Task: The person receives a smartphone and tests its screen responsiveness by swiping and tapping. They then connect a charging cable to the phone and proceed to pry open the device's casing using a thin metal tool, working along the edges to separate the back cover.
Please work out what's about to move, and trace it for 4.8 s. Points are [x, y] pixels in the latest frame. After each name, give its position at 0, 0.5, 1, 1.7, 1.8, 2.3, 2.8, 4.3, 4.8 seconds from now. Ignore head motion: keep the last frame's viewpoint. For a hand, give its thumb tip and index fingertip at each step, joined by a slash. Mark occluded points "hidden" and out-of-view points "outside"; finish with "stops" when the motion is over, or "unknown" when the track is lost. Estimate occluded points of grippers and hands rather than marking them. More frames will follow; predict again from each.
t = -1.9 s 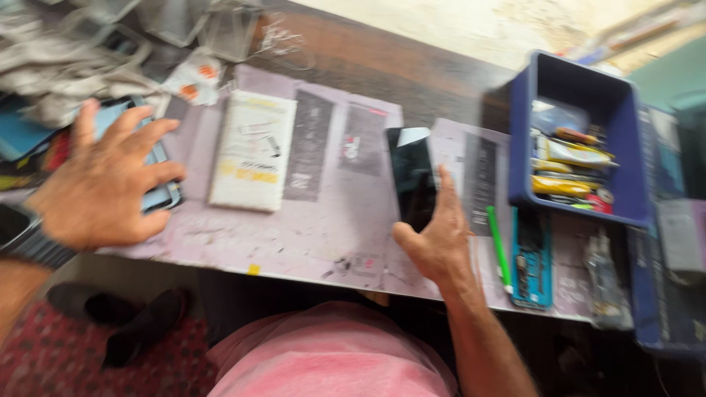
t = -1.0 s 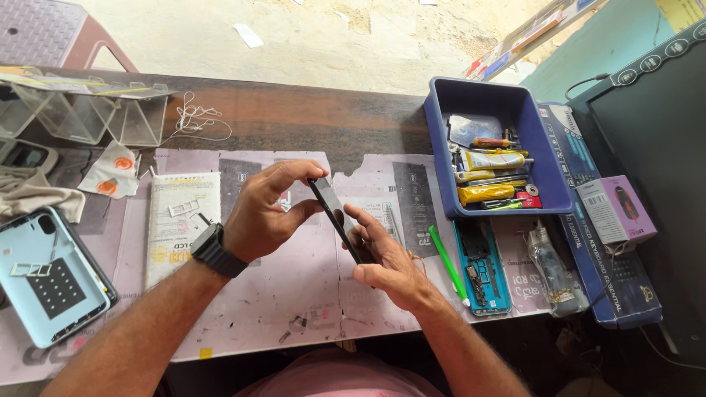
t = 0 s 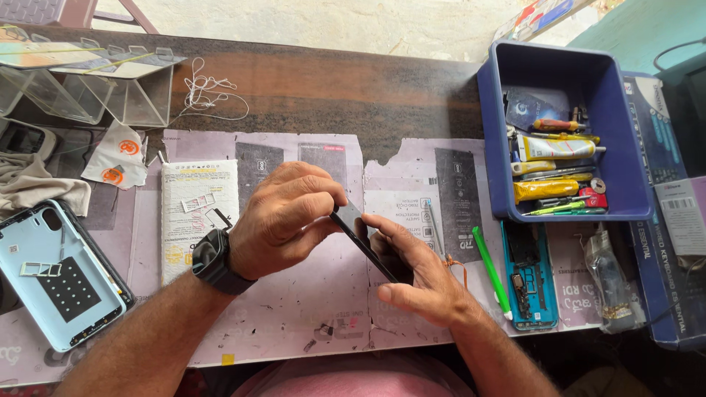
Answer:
black smartphone: [372, 245] [372, 251] [371, 249] [370, 254] [374, 262] [367, 262] [367, 240] [365, 258] [363, 257]
left hand: [343, 224]/[329, 212] [349, 232]/[330, 214] [347, 231]/[328, 217] [346, 243]/[330, 203] [342, 242]/[336, 208] [338, 226]/[336, 199] [338, 245]/[330, 214] [342, 245]/[331, 232] [336, 238]/[328, 229]
right hand: [381, 294]/[366, 220] [388, 299]/[365, 226] [388, 297]/[363, 227] [410, 306]/[348, 244] [427, 295]/[345, 259] [372, 303]/[356, 219] [365, 293]/[366, 207] [375, 306]/[346, 226] [374, 305]/[346, 225]

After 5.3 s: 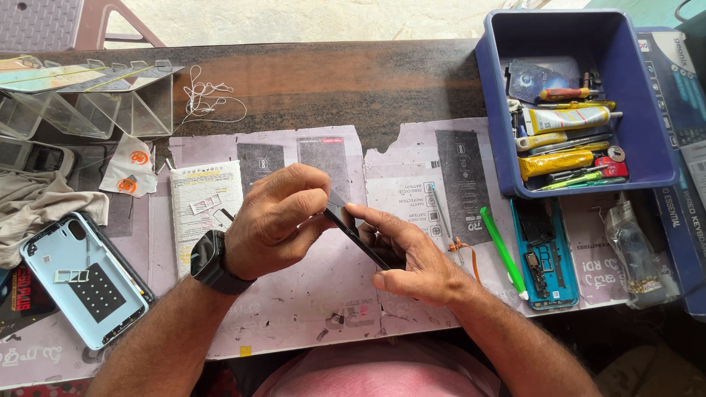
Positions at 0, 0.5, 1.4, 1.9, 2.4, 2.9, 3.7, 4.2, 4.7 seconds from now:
black smartphone: [363, 238] [364, 240] [367, 241] [365, 240] [392, 222] [384, 206] [365, 245] stops
left hand: [338, 221]/[325, 211] [336, 218]/[325, 210] [344, 236]/[319, 206] [342, 226]/[332, 202] [341, 222]/[345, 201] [362, 216]/[366, 208] [330, 213]/[320, 192] [331, 212]/[322, 196] [336, 222]/[318, 202]
right hand: [381, 284]/[350, 210] [382, 283]/[349, 211] [387, 287]/[350, 218] [382, 284]/[349, 212] [364, 294]/[363, 206] [388, 219]/[357, 161] [349, 243]/[328, 188] [347, 242]/[328, 188] [342, 247]/[328, 194]

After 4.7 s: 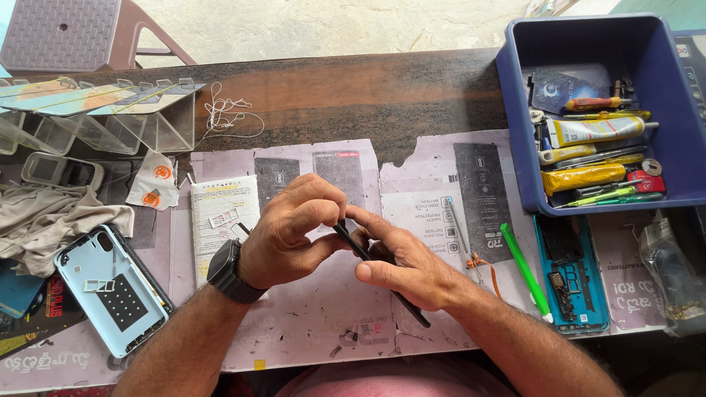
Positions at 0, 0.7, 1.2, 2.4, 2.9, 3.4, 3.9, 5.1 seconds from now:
black smartphone: [379, 271] [380, 276] [379, 277] [375, 272] [382, 277] [372, 268] [363, 258] [381, 284]
left hand: [353, 244]/[335, 225] [354, 249]/[329, 231] [354, 250]/[330, 234] [367, 276]/[365, 263] [379, 295]/[370, 277] [377, 297]/[375, 292] [404, 338]/[389, 325] [370, 290]/[333, 266]
right hand: [359, 271]/[346, 212] [361, 273]/[345, 217] [361, 275]/[342, 219] [367, 233]/[339, 211] [378, 237]/[339, 212] [375, 236]/[345, 204] [369, 227]/[346, 203] [395, 324]/[349, 240]

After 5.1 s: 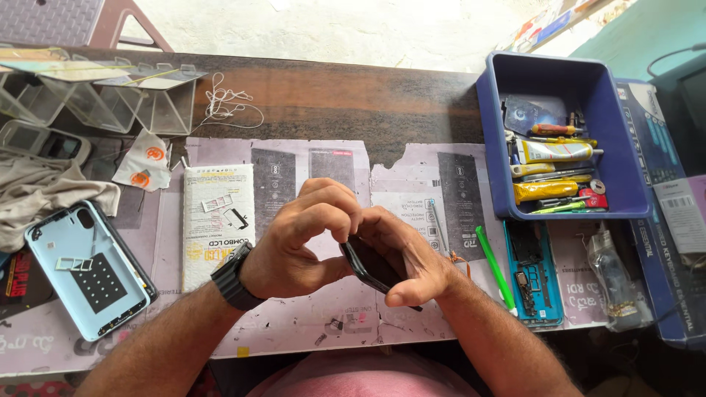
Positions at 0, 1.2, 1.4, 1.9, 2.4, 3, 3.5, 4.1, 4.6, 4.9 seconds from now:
black smartphone: [378, 265] [377, 266] [376, 268] [376, 267] [382, 257] [373, 237] [366, 237] [365, 233] [378, 226] [365, 220]
left hand: [368, 270]/[341, 242] [368, 278]/[336, 244] [365, 279]/[335, 244] [367, 285]/[337, 242] [366, 266]/[336, 221] [354, 264]/[346, 191] [342, 251]/[346, 190] [341, 239]/[345, 182] [355, 268]/[345, 229] [376, 282]/[373, 275]
right hand: [391, 300]/[346, 228] [394, 309]/[351, 233] [394, 309]/[352, 235] [398, 307]/[353, 233] [397, 303]/[356, 224] [370, 280]/[364, 198] [358, 268]/[360, 189] [359, 258]/[362, 186] [377, 202]/[367, 180] [359, 184]/[350, 177]

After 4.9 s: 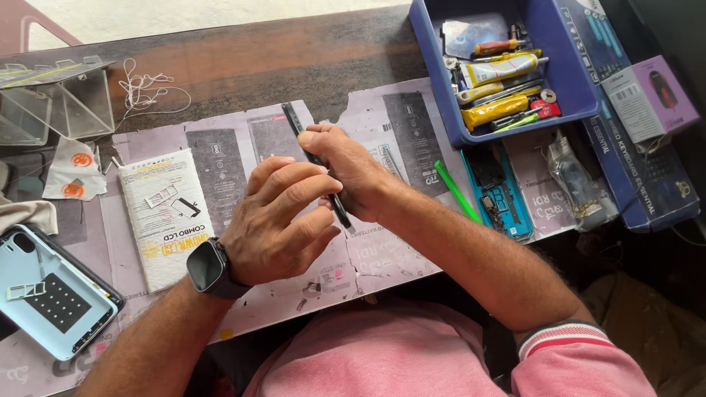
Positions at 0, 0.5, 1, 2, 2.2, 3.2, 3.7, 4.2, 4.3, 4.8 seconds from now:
black smartphone: [318, 168] [308, 178] [305, 183] [319, 171] [328, 173] [335, 196] [332, 195] [333, 197] [335, 196] [340, 197]
left hand: [340, 223]/[330, 214] [333, 233]/[326, 226] [342, 249]/[328, 239] [352, 243]/[352, 243] [355, 241]/[359, 247] [374, 259]/[361, 232] [349, 254]/[356, 250] [364, 258]/[367, 254] [361, 259]/[366, 255] [361, 265]/[368, 267]
right hand: [304, 133]/[299, 131] [294, 149]/[297, 141] [288, 209]/[276, 192] [308, 143]/[300, 166] [317, 143]/[306, 169] [323, 161]/[310, 150] [314, 168]/[309, 157] [316, 162]/[303, 170] [319, 160]/[306, 184] [327, 161]/[310, 195]

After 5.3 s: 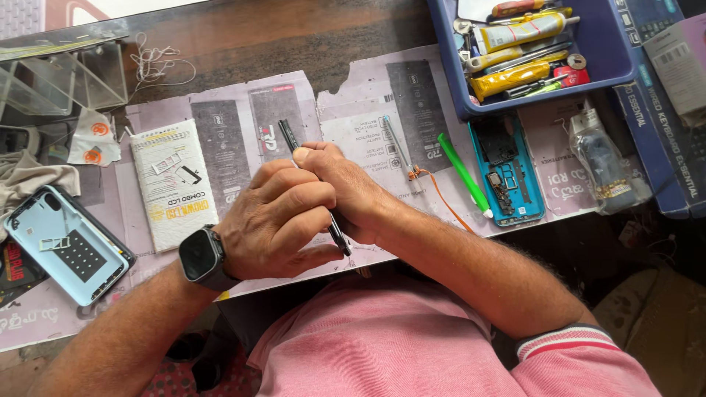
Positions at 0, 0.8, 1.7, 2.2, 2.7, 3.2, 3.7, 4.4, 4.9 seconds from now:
black smartphone: [316, 189] [310, 187] [311, 203] [314, 207] [313, 209] [310, 210] [310, 207] [311, 200] [317, 165]
left hand: [343, 252]/[325, 220] [335, 257]/[336, 249] [349, 268]/[339, 248] [351, 269]/[345, 251] [339, 269]/[339, 260] [333, 270]/[335, 264] [328, 272]/[336, 267] [323, 261]/[331, 263] [320, 214]/[325, 221]
right hand: [302, 153]/[292, 156] [299, 156]/[292, 164] [303, 234]/[283, 198] [284, 216]/[291, 214] [310, 252]/[290, 203] [308, 246]/[286, 195] [288, 177]/[284, 200] [291, 167]/[291, 182] [300, 130]/[293, 152]

